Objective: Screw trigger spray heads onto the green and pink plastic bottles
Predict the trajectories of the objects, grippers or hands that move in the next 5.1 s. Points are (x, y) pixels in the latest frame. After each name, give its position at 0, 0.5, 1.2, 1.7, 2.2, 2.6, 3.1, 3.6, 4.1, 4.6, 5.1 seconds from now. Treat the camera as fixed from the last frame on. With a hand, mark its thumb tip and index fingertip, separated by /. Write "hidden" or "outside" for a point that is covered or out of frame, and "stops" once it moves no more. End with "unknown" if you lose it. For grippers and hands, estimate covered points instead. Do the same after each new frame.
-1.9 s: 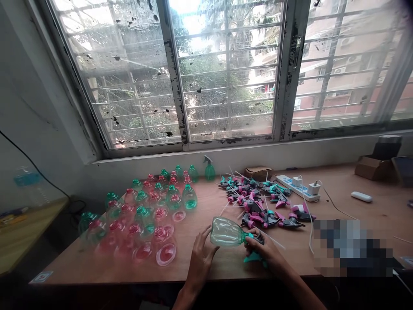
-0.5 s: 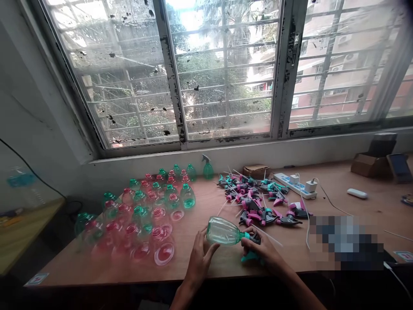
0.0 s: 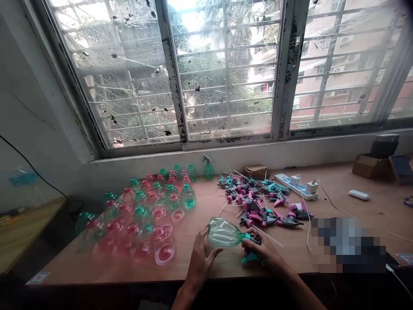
left hand: (219, 246)/(211, 228) (214, 240)/(212, 230) (218, 245)/(211, 226) (217, 244)/(211, 227) (213, 240)/(211, 229) (215, 243)/(211, 231) stops

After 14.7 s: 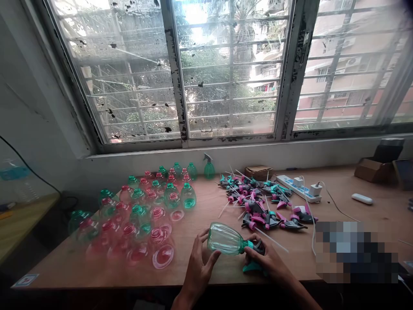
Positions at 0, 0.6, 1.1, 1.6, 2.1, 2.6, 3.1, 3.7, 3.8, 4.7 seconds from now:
left hand: (218, 249)/(214, 233) (216, 248)/(214, 233) (217, 248)/(214, 232) (217, 249)/(214, 233) (216, 247)/(215, 236) (219, 249)/(215, 236) (220, 251)/(215, 237) (220, 250)/(215, 240) (218, 247)/(215, 241) (219, 248)/(215, 235)

